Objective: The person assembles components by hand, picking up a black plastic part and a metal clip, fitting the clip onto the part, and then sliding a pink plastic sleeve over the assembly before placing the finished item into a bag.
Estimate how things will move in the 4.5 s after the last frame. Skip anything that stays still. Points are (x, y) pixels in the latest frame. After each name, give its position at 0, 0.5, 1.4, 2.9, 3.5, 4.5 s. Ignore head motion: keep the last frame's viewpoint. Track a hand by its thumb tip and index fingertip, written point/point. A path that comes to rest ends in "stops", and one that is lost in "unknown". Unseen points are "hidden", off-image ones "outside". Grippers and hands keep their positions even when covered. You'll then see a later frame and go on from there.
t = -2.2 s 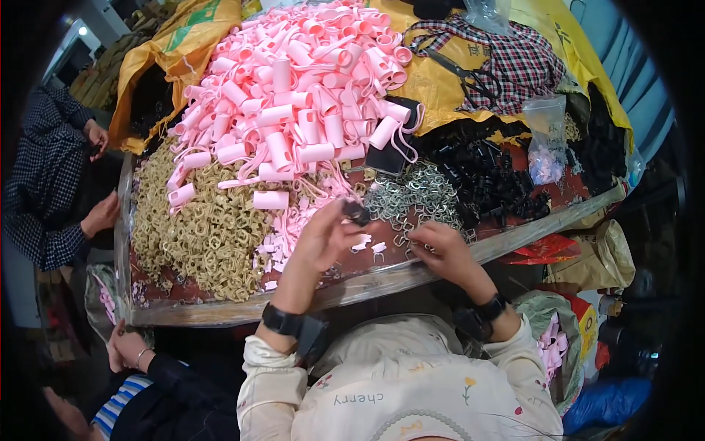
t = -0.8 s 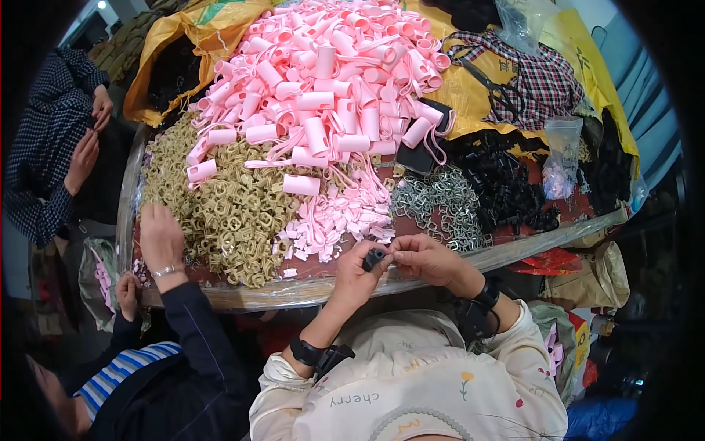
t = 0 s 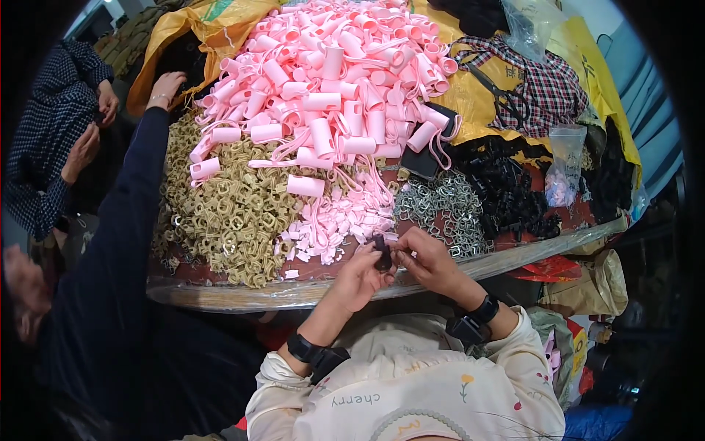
black plastic part: (382, 254) (385, 254) (379, 243) (387, 241) (383, 247) (354, 241)
left hand: (381, 249)/(389, 244) (373, 254)/(384, 246) (371, 251)/(382, 242) (373, 252)/(383, 242) (370, 254)/(382, 244) (332, 248)/(345, 241)
right hand: (399, 255)/(401, 251) (393, 260)/(394, 256) (413, 235)/(414, 226) (399, 263)/(393, 250) (400, 269)/(394, 254) (376, 267)/(382, 260)

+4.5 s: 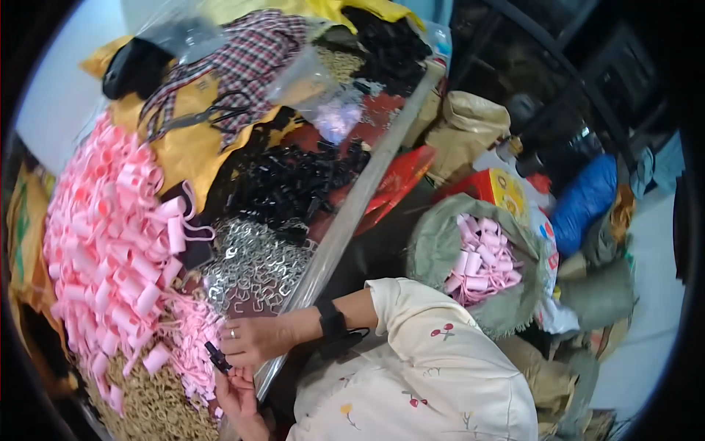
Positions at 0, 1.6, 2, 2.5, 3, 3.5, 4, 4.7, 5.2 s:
black plastic part: (218, 358) (242, 347) (243, 353) (246, 352) (233, 352) (229, 348) (228, 352) (228, 358) (221, 369)
U-shaped metal clip: hidden (245, 341) hidden hidden hidden (235, 347) (237, 343) (232, 360) (227, 364)
left hand: (217, 374)/(221, 357) (240, 362)/(241, 345) (242, 360)/(241, 344) (249, 357)/(247, 346) (235, 361)/(238, 348) (228, 362)/(233, 346) unknown
right hand: (246, 364)/(243, 357) (251, 344)/(251, 343) (250, 355)/(245, 355) (252, 352)/(250, 350) (250, 354)/(236, 353) (250, 347)/(239, 340) (244, 346)/(242, 338) (235, 356)/(237, 356) (235, 358)/(233, 354)

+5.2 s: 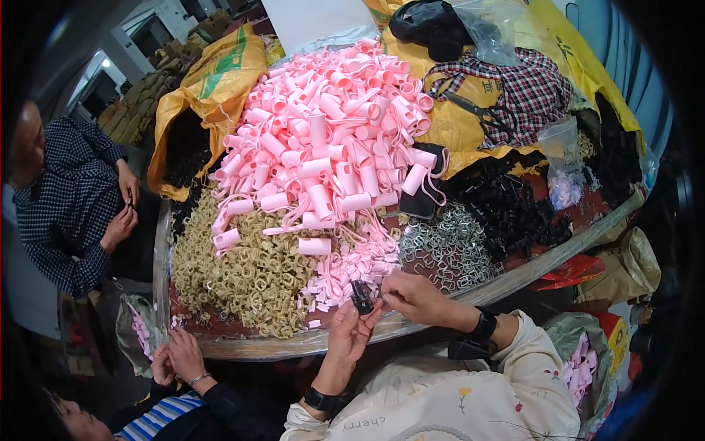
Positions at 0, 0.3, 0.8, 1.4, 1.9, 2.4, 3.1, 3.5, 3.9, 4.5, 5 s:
black plastic part: (361, 298) (366, 298) (374, 300) (374, 308) (303, 322) (324, 305) (352, 303) (350, 307) (336, 303) (356, 298) (352, 297)
beige plastic ring: hidden hidden hidden hidden hidden (338, 305) (357, 307) (354, 319) (341, 311) (362, 307) (351, 310)
left hand: (354, 308)/(365, 298) (354, 308)/(368, 297) (362, 311)/(373, 299) (368, 317)/(375, 307) (304, 332)/(306, 324) (326, 319)/(325, 305) (350, 317)/(352, 301) (351, 323)/(352, 310) (340, 311)/(334, 300) (351, 312)/(353, 300) (346, 315)/(352, 304)
right hand: (387, 298)/(387, 294) (388, 301)/(387, 298) (386, 307)/(389, 303) (384, 319)/(386, 315) (317, 299)/(315, 296) (337, 297)/(340, 298) (361, 299)/(364, 297) (357, 314)/(359, 309) (379, 297)/(374, 293) (363, 317)/(365, 304) (355, 317)/(349, 302)

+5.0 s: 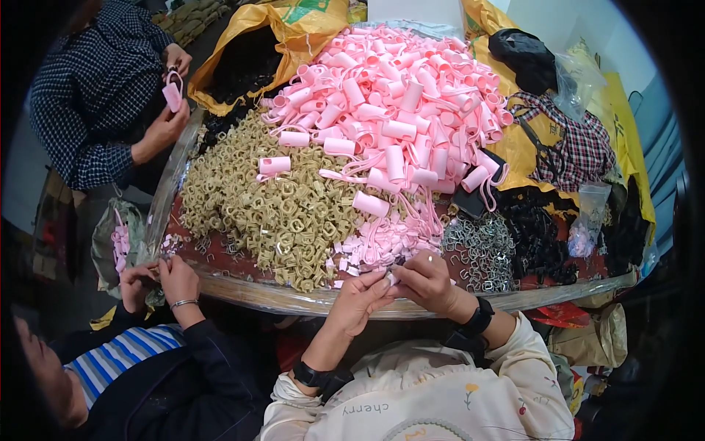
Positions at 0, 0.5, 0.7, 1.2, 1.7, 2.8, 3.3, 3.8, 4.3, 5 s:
black plastic part: (397, 266) (377, 247) (378, 250) (363, 246) (367, 244) (413, 286) hidden hidden hidden hidden
pink plastic sleeve with strap: (370, 204) (370, 204) (370, 204) (370, 204) (398, 235) (419, 287) (489, 314) (512, 312) (559, 382) hidden
beige plastic ring: (391, 279) (371, 262) (371, 264) (358, 257) (360, 251) hidden hidden hidden hidden hidden
small pink plastic tab: (392, 277) (373, 260) (373, 263) (360, 254) (364, 251) hidden hidden hidden hidden hidden
left hand: (384, 283)/(390, 273) (367, 262)/(375, 250) (367, 264)/(374, 250) (358, 258)/(359, 243) (356, 254)/(360, 241) (404, 285)/(406, 270) (465, 312)/(470, 282) (503, 315)/(506, 292) (508, 274)/(521, 265) (393, 245)/(391, 239)
right hand: (394, 288)/(396, 270) (381, 271)/(373, 249) (382, 271)/(374, 250) (389, 235)/(385, 212) (408, 244)/(400, 221) (427, 297)/(421, 268) (472, 345)/(474, 288) (505, 332)/(517, 292) (552, 386)/(565, 378) (450, 253)/(451, 252)

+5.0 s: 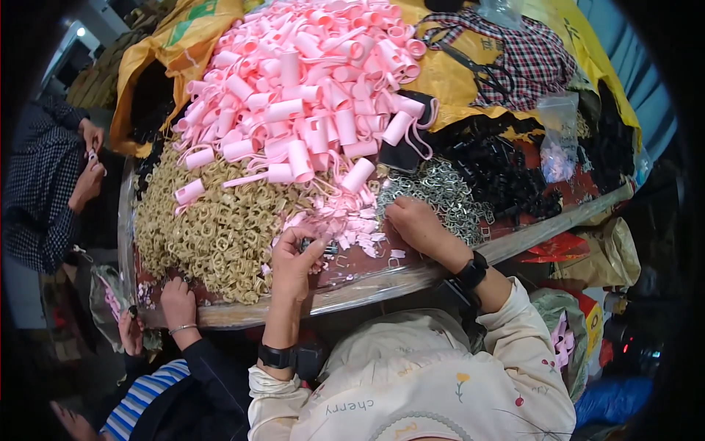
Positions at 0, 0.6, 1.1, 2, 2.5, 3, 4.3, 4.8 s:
black plastic part: (318, 248) (343, 240) (365, 245) (361, 242) (372, 254) (366, 267) (362, 262) (368, 265)
U-shaped metal clip: hidden (391, 218) (380, 235) (377, 237) hidden hidden hidden hidden
left hand: (314, 235)/(314, 228) (352, 238)/(357, 234) (384, 244)/(379, 243) (376, 244)/(378, 242) (359, 258)/(371, 246) (357, 272)/(366, 261) (354, 272)/(363, 259) (354, 275)/(360, 263)
right hand: (395, 220)/(396, 217) (395, 223)/(393, 218) (386, 239)/(381, 233) (386, 245)/(386, 244) (386, 259)/(384, 255) (375, 273)/(375, 270) (381, 273)/(375, 265) (379, 290)/(369, 276)

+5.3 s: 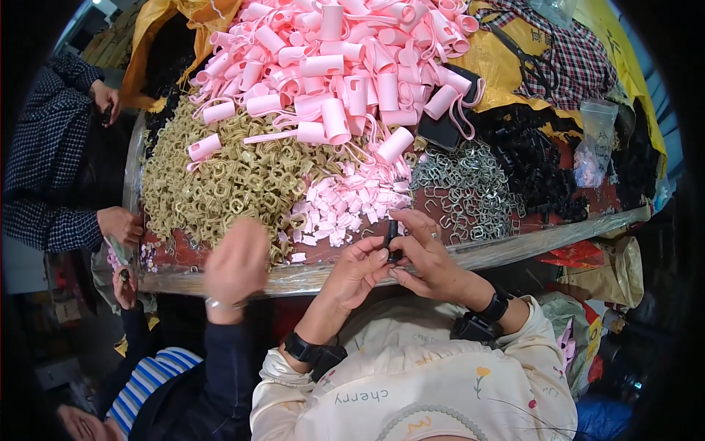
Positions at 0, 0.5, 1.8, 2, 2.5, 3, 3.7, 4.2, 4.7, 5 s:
black plastic part: (392, 240) (397, 243) (397, 248) (397, 245) (397, 244) (396, 244) (399, 248) (397, 249) (397, 240) (413, 221)
left hand: (383, 252)/(391, 240) (384, 254)/(393, 242) (386, 255)/(394, 242) (385, 255)/(393, 242) (386, 256)/(393, 242) (385, 256)/(392, 242) (387, 256)/(396, 243) (384, 253)/(398, 242) (383, 245)/(399, 239) (400, 227)/(413, 224)
right hand: (398, 271)/(396, 247) (410, 280)/(405, 258) (406, 266)/(404, 257) (405, 264)/(403, 252) (402, 265)/(405, 251) (403, 264)/(403, 255) (403, 271)/(404, 257) (398, 273)/(400, 249) (474, 216)/(478, 201) (471, 195)/(474, 191)

